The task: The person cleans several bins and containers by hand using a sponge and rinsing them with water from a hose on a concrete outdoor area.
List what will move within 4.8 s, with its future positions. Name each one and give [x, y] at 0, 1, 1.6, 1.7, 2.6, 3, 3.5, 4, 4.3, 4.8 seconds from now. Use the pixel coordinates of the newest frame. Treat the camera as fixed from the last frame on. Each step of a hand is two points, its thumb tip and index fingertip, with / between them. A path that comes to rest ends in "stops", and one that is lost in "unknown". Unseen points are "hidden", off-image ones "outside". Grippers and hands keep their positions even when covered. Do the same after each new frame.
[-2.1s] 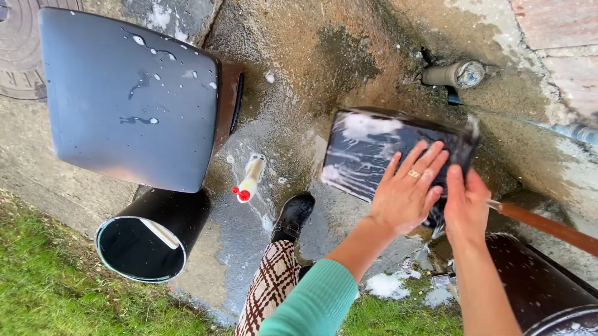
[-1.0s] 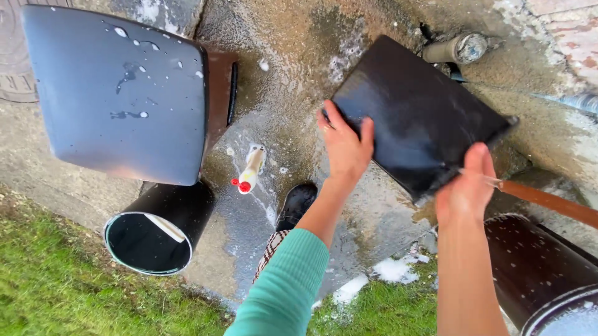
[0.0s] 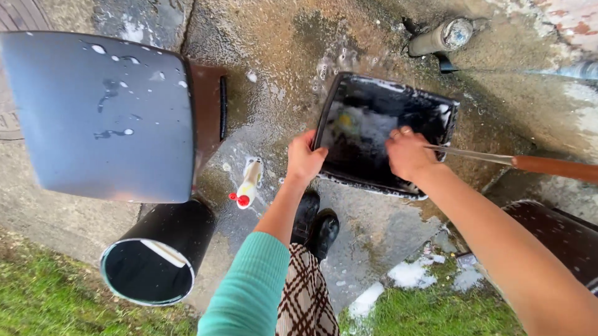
black rectangular plastic bin: [385, 133] [381, 158] [385, 158] [385, 158] [380, 152] [384, 152] [387, 152] [392, 150] [386, 151] [382, 158]
yellow and green sponge: [346, 122] [387, 140] [382, 99] [377, 104] [357, 139] [349, 153] hidden hidden hidden [411, 147]
right hand: [391, 157]/[391, 149] [385, 143]/[390, 132] [397, 103]/[398, 86] [389, 119]/[394, 91] [395, 148]/[400, 138] [376, 131]/[371, 126] [334, 134]/[343, 128] [330, 159]/[332, 156] [332, 171]/[331, 163] [407, 137]/[399, 140]

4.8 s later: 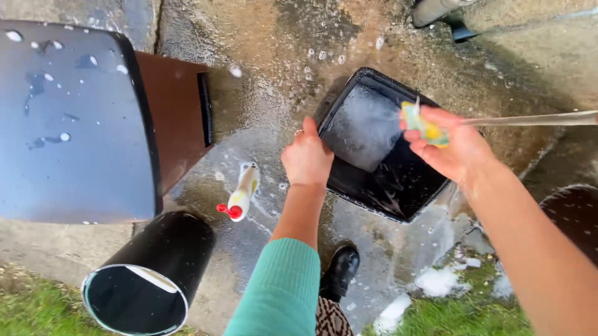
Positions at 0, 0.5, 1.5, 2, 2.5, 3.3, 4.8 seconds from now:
black rectangular plastic bin: [388, 145] [385, 142] [377, 121] [368, 130] [378, 126] [405, 118] [469, 182]
yellow and green sponge: [423, 125] [472, 84] [408, 68] [403, 77] [454, 140] [474, 136] hidden
left hand: [315, 143]/[311, 132] [339, 198]/[352, 186] [353, 80]/[335, 83] [345, 90]/[328, 94] [355, 84]/[336, 92] [410, 156]/[411, 140] [388, 100]/[382, 129]
right hand: [417, 113]/[408, 119] [470, 80]/[456, 61] [367, 101]/[392, 70] [363, 112]/[382, 82] [430, 161]/[445, 139] [487, 99]/[495, 119] unknown

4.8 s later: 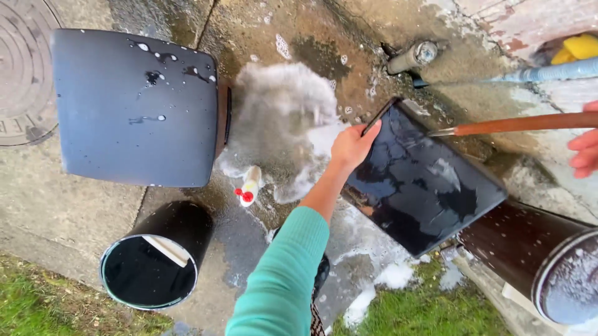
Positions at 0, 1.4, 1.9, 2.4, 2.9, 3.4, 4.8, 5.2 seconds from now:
black rectangular plastic bin: [422, 177] [345, 157] [350, 165] [382, 192] [398, 188] [434, 165] [454, 214] [451, 204]
orange-brown rubber hose: [523, 123] [506, 177] [483, 142] [484, 122] [512, 160] [506, 123] [513, 162] [508, 163]
left hand: [378, 124]/[371, 143] [387, 209]/[388, 204] [370, 222]/[377, 216] [376, 223]/[387, 221] [369, 204]/[391, 213] [392, 197]/[403, 204] [418, 140]/[391, 161] [456, 168]/[432, 174]

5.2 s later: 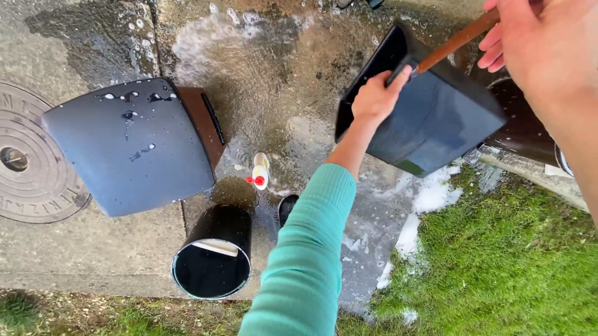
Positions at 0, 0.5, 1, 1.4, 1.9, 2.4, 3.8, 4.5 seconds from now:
black rectangular plastic bin: [422, 105] [368, 71] [370, 80] [386, 90] [391, 80] [380, 71] [357, 102] [416, 178]
orange-brown rubber hose: [458, 41] outside outside outside outside outside [461, 8] outside
left hand: [409, 70]/[399, 84] [387, 132]/[399, 127] [371, 152]/[376, 149] [383, 137]/[393, 135] [385, 52]/[373, 57] [299, 71]/[312, 74] [335, 94]/[331, 106] [353, 174]/[347, 173]
right hand: outside/[490, 10] outside outside outside outside outside outside [540, 136]/[558, 118]

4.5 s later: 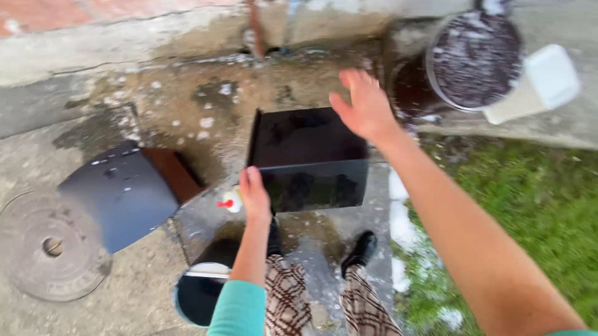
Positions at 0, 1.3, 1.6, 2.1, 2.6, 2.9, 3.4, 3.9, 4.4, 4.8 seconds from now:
black rectangular plastic bin: [308, 159] [510, 205] outside [591, 105] [565, 111] stops
left hand: [253, 168]/[256, 171] [508, 164]/[497, 171] outside outside [551, 171]/[539, 164] [453, 239]/[442, 234] [373, 281]/[363, 274] [330, 292]/[321, 291] [357, 254]/[352, 252] [344, 252]/[345, 250]
right hand: [335, 95]/[345, 80] outside outside outside outside [570, 177]/[563, 172] [469, 205]/[463, 195] [318, 174]/[314, 174] [249, 80]/[249, 86] [232, 70]/[237, 78]

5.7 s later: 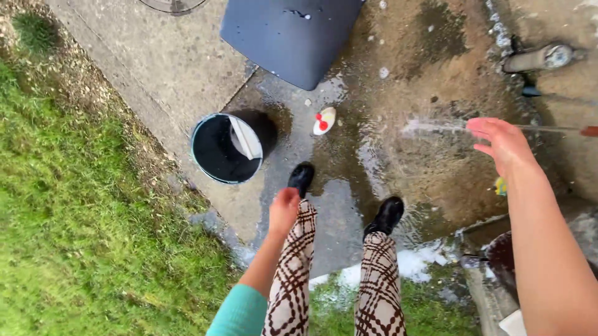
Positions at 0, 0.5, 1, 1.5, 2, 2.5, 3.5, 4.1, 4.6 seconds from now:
orange-brown rubber hose: [589, 132] [589, 132] [589, 132] outside outside outside outside outside outside
white plastic swing-top bin lid: [245, 137] [245, 142] [223, 119] [447, 111] [526, 73] [475, 77] [502, 84] [482, 80] [538, 64]
left hand: [296, 197]/[296, 193] [256, 145]/[254, 152] [209, 153]/[213, 159] [441, 117]/[440, 114] [479, 73]/[481, 76] [468, 91]/[468, 83] [462, 132]/[468, 129] [466, 110]/[479, 97] [477, 71]/[478, 71]
right hand: [475, 123]/[468, 122] [351, 130]/[347, 131] outside outside outside outside outside outside outside

